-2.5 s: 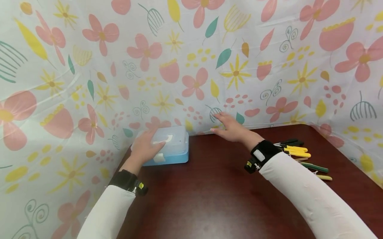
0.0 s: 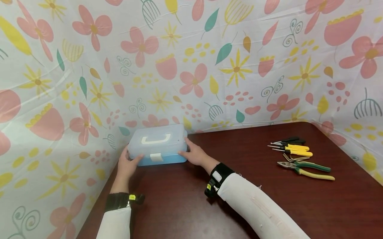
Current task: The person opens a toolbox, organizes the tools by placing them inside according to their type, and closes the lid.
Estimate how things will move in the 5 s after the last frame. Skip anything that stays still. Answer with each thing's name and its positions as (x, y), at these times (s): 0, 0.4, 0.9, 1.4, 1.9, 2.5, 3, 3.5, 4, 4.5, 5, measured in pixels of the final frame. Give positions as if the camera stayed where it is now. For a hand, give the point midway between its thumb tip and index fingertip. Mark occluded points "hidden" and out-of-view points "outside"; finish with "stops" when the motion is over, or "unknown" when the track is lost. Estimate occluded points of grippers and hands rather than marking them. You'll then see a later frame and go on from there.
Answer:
blue plastic toolbox with clear lid: (158, 145) (158, 145) (162, 146) (170, 148) (179, 151) (191, 153) (201, 155) (211, 155) stops
left hand: (141, 148) (142, 149) (147, 151) (155, 151) (164, 152) (175, 152) (184, 154) (189, 157) stops
right hand: (188, 144) (188, 144) (193, 146) (201, 148) (212, 151) (222, 151) (232, 150) (243, 152) (246, 155) (248, 155) (253, 157)

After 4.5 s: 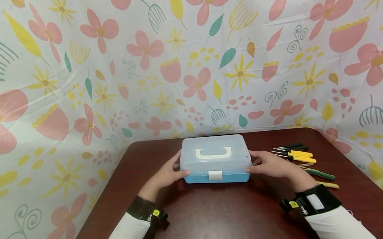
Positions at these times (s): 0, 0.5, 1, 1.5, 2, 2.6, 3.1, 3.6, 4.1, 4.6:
left hand: (193, 160) (192, 160) (188, 153) stops
right hand: (250, 159) (255, 162) (242, 173) (228, 183) (224, 183) (225, 178) stops

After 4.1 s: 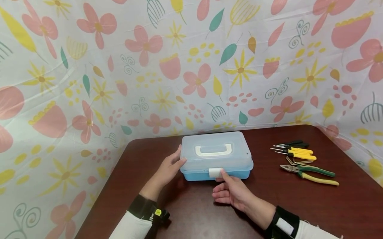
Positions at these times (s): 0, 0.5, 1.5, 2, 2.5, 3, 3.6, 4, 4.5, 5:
right hand: (225, 174) (225, 175) (225, 174) (225, 174) (223, 176) (224, 182) (226, 190) (229, 193) (227, 192) (224, 191)

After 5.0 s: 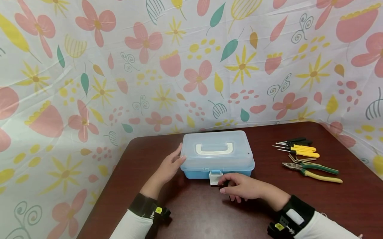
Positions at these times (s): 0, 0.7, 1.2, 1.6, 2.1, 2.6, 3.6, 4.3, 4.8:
left hand: (189, 150) (189, 150) (191, 156) (194, 160) (195, 161) (195, 160) (196, 161) stops
right hand: (226, 189) (225, 191) (237, 170) (247, 151) (248, 155) (250, 155) (249, 154) (248, 153) (250, 148)

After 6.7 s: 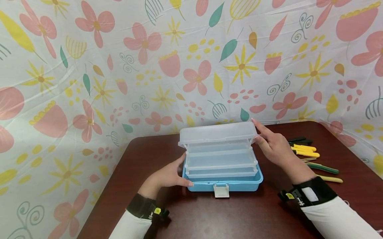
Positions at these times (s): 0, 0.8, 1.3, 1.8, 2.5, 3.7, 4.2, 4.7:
blue plastic toolbox with clear lid: (221, 159) (224, 162) (224, 162) (224, 161) (225, 163) (225, 166) stops
left hand: (197, 165) (199, 169) (198, 169) (201, 173) (201, 174) (200, 178) stops
right hand: (259, 128) (266, 124) (263, 128) (260, 134) (258, 135) (255, 140) (255, 142) (256, 143)

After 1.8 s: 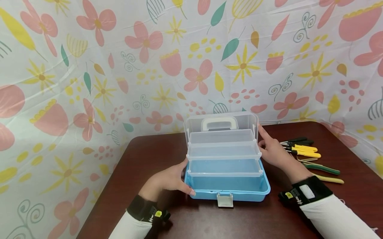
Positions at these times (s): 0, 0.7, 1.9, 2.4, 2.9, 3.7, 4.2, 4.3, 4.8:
right hand: (261, 134) (259, 135) (256, 140) (256, 142) (257, 143) stops

